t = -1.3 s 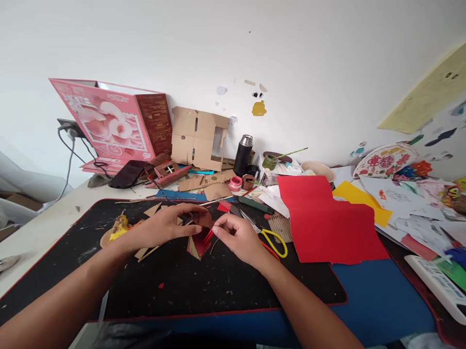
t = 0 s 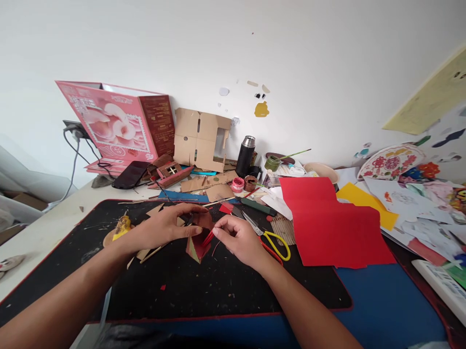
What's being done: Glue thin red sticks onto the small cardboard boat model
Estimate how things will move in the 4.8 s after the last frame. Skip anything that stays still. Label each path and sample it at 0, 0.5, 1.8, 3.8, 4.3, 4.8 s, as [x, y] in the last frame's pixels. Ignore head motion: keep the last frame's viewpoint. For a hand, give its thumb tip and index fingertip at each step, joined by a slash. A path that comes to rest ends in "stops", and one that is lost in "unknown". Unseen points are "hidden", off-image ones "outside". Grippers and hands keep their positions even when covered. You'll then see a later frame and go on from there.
small cardboard boat model: [200, 237] [202, 236] [205, 236] [208, 222] stops
thin red stick: [208, 237] [210, 237] [212, 228] [220, 226] stops
right hand: [212, 228]/[216, 234] [214, 229]/[217, 234] [220, 220]/[223, 225] [228, 219]/[230, 224] stops

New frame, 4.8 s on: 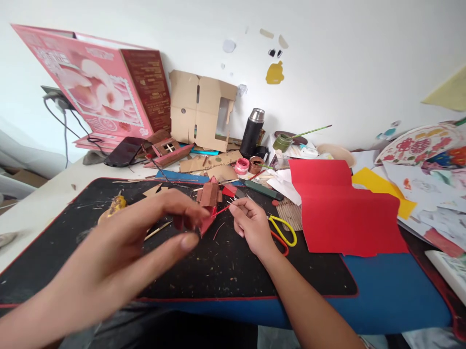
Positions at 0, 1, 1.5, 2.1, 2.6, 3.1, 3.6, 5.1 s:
small cardboard boat model: [209, 204] [207, 207] [201, 215] [199, 218] stops
thin red stick: [221, 210] [213, 211] [208, 216] [207, 218] stops
left hand: [190, 231]/[198, 211] [206, 204]/[211, 185] [202, 211]/[211, 193] [202, 212]/[210, 197] stops
right hand: [230, 205]/[232, 210] [219, 204]/[221, 209] [212, 208]/[216, 213] [213, 211]/[216, 216] [214, 213]/[216, 218] stops

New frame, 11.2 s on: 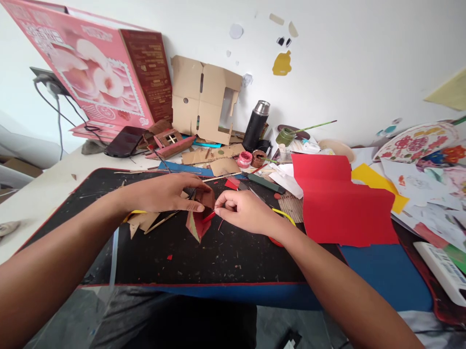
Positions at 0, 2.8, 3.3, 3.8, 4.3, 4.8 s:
small cardboard boat model: hidden [200, 215] [201, 216] [200, 215] [211, 194] [207, 192]
thin red stick: [209, 217] [208, 217] [210, 217] [209, 216] [222, 200] [215, 190]
right hand: [218, 211]/[218, 213] [216, 213]/[218, 214] [219, 213]/[220, 215] [217, 212]/[220, 214] [232, 198]/[234, 201] [223, 188]/[228, 193]

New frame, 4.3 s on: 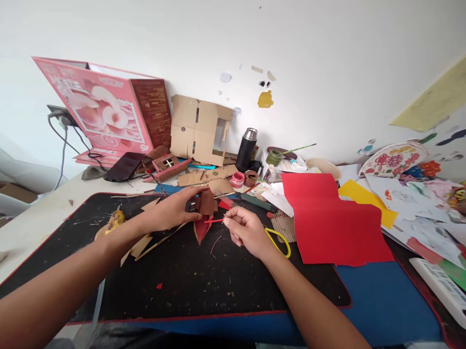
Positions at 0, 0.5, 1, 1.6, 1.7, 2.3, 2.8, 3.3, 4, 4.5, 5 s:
thin red stick: [214, 221] [207, 212] [201, 204] [207, 204] [206, 206] [209, 208] [160, 194] [124, 197] [106, 203] [122, 199] [152, 193]
left hand: [203, 214]/[210, 187] [194, 202]/[198, 184] [209, 206]/[207, 205] [212, 206]/[208, 209] [211, 206]/[208, 209] [207, 207]/[203, 209] [157, 196]/[155, 197] [124, 203]/[123, 204] [106, 207]/[106, 207] [121, 203]/[121, 201] [151, 195]/[149, 197]
right hand: [223, 219]/[226, 222] [215, 209]/[220, 214] [207, 203]/[212, 207] [208, 204]/[212, 209] [208, 204]/[212, 209] [217, 208]/[217, 212] [186, 255]/[182, 256] [194, 242]/[188, 234] [139, 270]/[134, 265] [180, 253]/[175, 253] [211, 234]/[205, 237]

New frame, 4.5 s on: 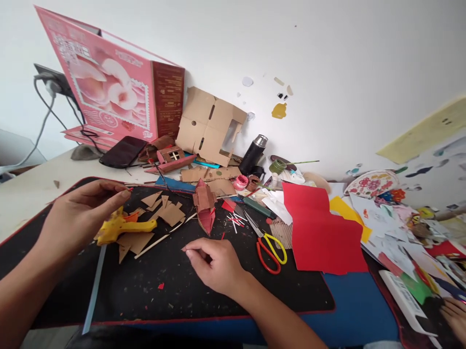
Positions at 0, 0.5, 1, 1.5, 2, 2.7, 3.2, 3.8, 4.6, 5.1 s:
thin red stick: [131, 190] [167, 188] [139, 179] [158, 183] [159, 185] [157, 184] [191, 197] [218, 193] [218, 197] [216, 200]
left hand: [132, 194]/[129, 192] [168, 190]/[161, 191] [138, 184]/[132, 182] [162, 188]/[157, 188] [159, 189]/[153, 188] [158, 191]/[152, 190] [192, 198]/[186, 203] [220, 193]/[215, 197] [222, 199]/[216, 203] [219, 202]/[216, 206]
right hand: [187, 252]/[180, 253] [220, 236]/[212, 238] [211, 239]/[202, 241] [231, 227]/[224, 230] [257, 224]/[249, 230] [219, 246]/[211, 251] [218, 218]/[211, 223] [222, 194]/[216, 197] [222, 198]/[218, 203] [221, 201]/[218, 206]

